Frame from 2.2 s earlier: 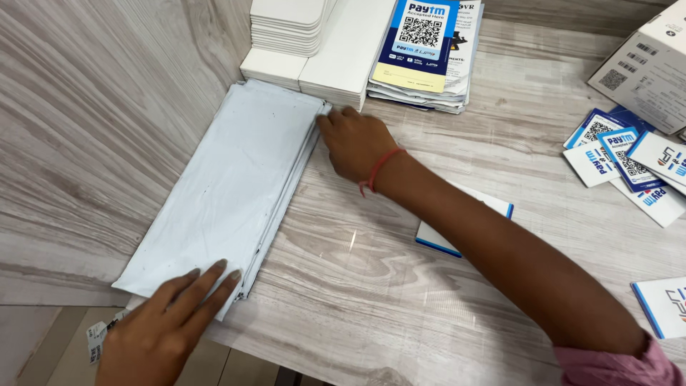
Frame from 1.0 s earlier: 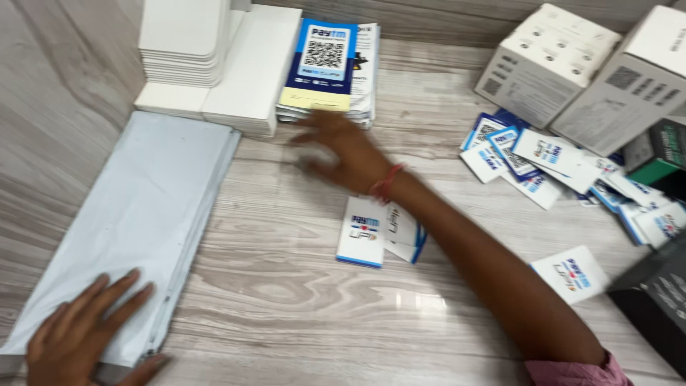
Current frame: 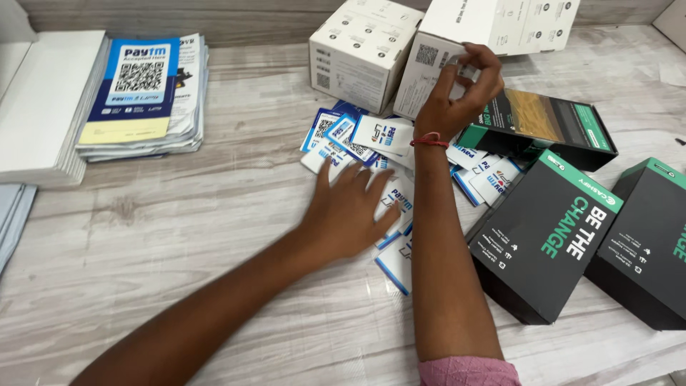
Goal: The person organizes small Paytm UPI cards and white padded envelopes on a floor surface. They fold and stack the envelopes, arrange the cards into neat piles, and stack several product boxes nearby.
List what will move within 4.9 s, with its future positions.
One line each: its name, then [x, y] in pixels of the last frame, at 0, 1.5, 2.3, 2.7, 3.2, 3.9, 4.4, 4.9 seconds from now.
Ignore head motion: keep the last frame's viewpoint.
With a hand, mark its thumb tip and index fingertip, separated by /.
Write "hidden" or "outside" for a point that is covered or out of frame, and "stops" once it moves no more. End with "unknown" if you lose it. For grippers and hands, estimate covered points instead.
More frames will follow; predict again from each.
small bunch of Paytm UPI cards: [390, 209] [366, 202] stops
white Jio box: [362, 51] [293, 61] [249, 76] [251, 76] [240, 79] [224, 81] stops
white Jio box: [445, 54] [436, 68] [436, 68] [436, 68] [436, 68] [448, 63] [452, 61] [358, 40]
left hand: [394, 212]/[384, 173] [304, 94]/[266, 54] [258, 90]/[221, 59] [260, 88]/[221, 62] [254, 86]/[215, 63] [331, 87]/[333, 55] [336, 99]/[347, 73] [350, 91]/[305, 24]
right hand: [453, 65]/[466, 48] [310, 97]/[334, 52] [290, 124]/[289, 60] [289, 124]/[304, 61] [284, 122]/[291, 60] [423, 47]/[520, 20] [438, 74]/[520, 49] [381, 51]/[428, 36]

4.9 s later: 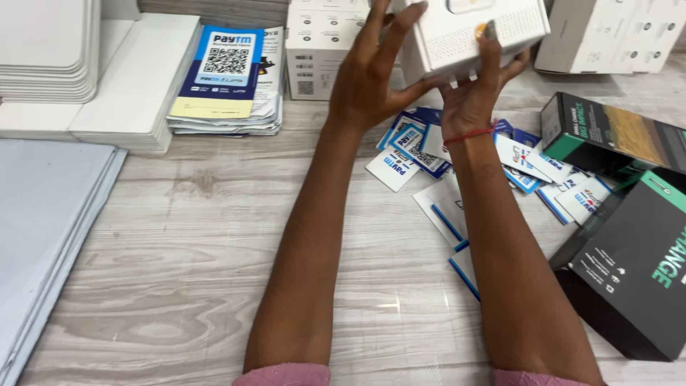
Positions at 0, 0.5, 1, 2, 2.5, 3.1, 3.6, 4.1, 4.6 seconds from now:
white Jio box: [472, 32] [335, 30] [327, 19] [327, 7] [327, 5] outside stops
white Jio box: [611, 34] [611, 34] [611, 34] [611, 34] [611, 34] [607, 1] [608, 31] [594, 23] [578, 29]
left hand: [443, 87]/[418, 10] [293, 32]/[257, 1] [304, 39]/[274, 25] [303, 30]/[274, 18] [297, 29]/[274, 14] [325, 48]/outside [334, 59]/[258, 7] [338, 56]/[263, 3] [327, 47]/outside
right hand: [485, 47]/[527, 38] [347, 79]/[396, 22] [362, 97]/[367, 60] [360, 105]/[367, 48] [368, 101]/[380, 48] [528, 35]/outside [549, 35]/outside [564, 50]/outside [585, 47]/outside

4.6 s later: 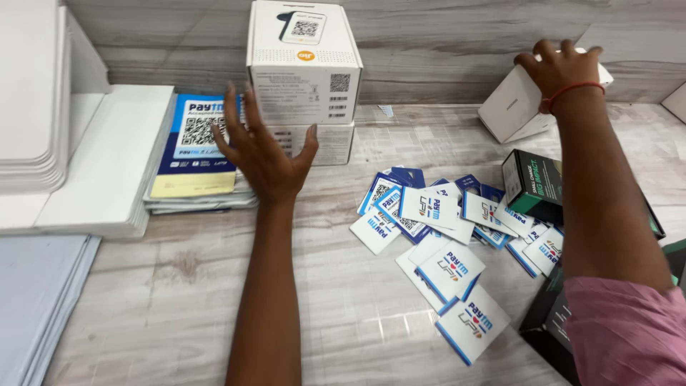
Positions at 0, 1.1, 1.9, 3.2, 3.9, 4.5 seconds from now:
white Jio box: [538, 96] [425, 148] [431, 151] [406, 125] [409, 124] [432, 179]
loose pile of Paytm cards: [442, 212] [464, 235] [488, 242] [509, 245] stops
left hand: [314, 127]/[254, 92] [433, 172]/[463, 151] [412, 153]/[461, 145] [394, 177]/[402, 168] [390, 177]/[403, 158] [394, 177]/[398, 161]
right hand: [545, 109]/[521, 60] [401, 202]/[439, 156] [426, 235]/[418, 209] [416, 167]/[443, 146] [417, 170]/[437, 146] outside/[554, 327]

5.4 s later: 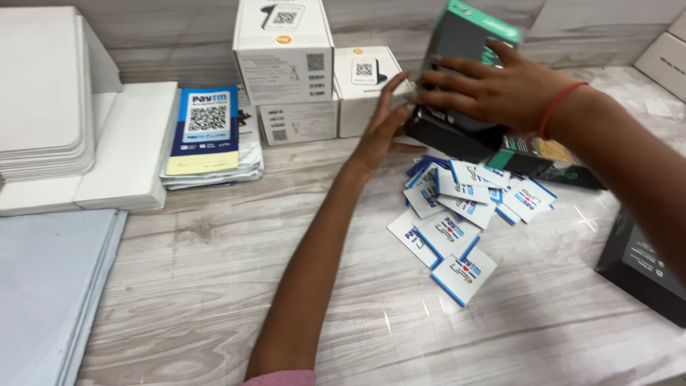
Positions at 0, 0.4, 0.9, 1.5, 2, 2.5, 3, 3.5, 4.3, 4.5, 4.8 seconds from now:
black 'Be The Change' box: [463, 80] [394, 63] [377, 66] [376, 61] [381, 62] [385, 100] stops
black and gold 'Big Impact' box: [547, 161] [547, 161] [547, 161] [547, 161] [547, 161] [561, 154] [561, 109] [444, 12] [367, 50] [369, 47] [370, 45]
left hand: [411, 106]/[401, 74] [368, 100]/[361, 66] [382, 112]/[345, 106] [378, 118]/[365, 143] [390, 129]/[389, 119] [392, 134]/[394, 124] [391, 131]/[392, 119] [392, 110]/[381, 86] [369, 109]/[370, 88] [377, 121]/[382, 105] [382, 129]/[390, 111]
right hand: [492, 136]/[408, 94] [447, 61]/[409, 56] [396, 99]/[414, 80] [392, 101]/[413, 70] [395, 107]/[413, 77] [469, 157]/[507, 123] [534, 103]/[550, 74] [457, 62]/[459, 24] [399, 97]/[423, 60] [395, 93]/[424, 60] [396, 90]/[423, 56]

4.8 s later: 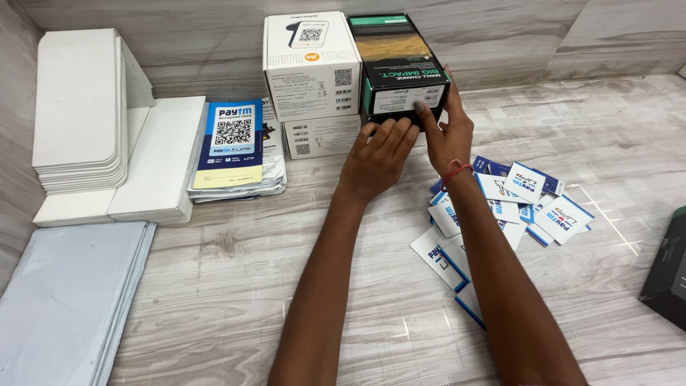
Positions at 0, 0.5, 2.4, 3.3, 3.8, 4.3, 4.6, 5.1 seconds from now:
black and gold 'Big Impact' box: [398, 64] [403, 66] [370, 35] stops
black 'Be The Change' box: [668, 268] [668, 268] [589, 124] [459, 36] [458, 36] [437, 33] [426, 37] [415, 43]
left hand: [405, 143]/[413, 125] [398, 138]/[411, 109] [407, 142]/[414, 105] [452, 120]/[451, 48] [461, 122]/[424, 52] [442, 126]/[391, 64] [440, 112]/[377, 47] [449, 117]/[407, 53]
right hand: [419, 103]/[448, 68] [427, 101]/[451, 68] [546, 214]/[587, 144] [439, 96]/[485, 31] [448, 89]/[486, 30] [424, 96]/[464, 32] [416, 111]/[451, 36] [419, 108]/[463, 27]

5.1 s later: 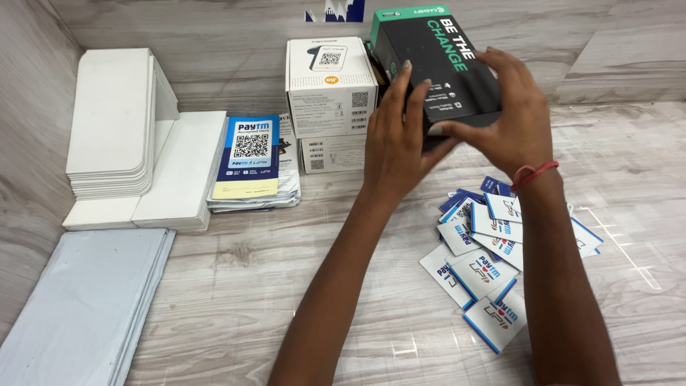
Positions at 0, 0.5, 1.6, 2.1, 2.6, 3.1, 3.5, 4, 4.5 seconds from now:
black 'Be The Change' box: [437, 70] [429, 32] [514, 109] [497, 75] [464, 84] [429, 73] [427, 70] [434, 71] [434, 71]
left hand: [467, 138]/[429, 78] [401, 85]/[374, 43] [393, 200]/[436, 87] [483, 173]/[461, 54] [447, 141]/[447, 62] [427, 125]/[420, 68] [415, 123]/[406, 98] [417, 150]/[413, 120] [410, 156]/[399, 146]
right hand: [438, 129]/[482, 55] [524, 61]/[531, 28] [681, 97]/[609, 53] [543, 83]/[489, 65] [523, 59]/[453, 108] [488, 114]/[489, 73] [470, 152]/[476, 97] [443, 176]/[440, 124] [437, 179]/[447, 144]

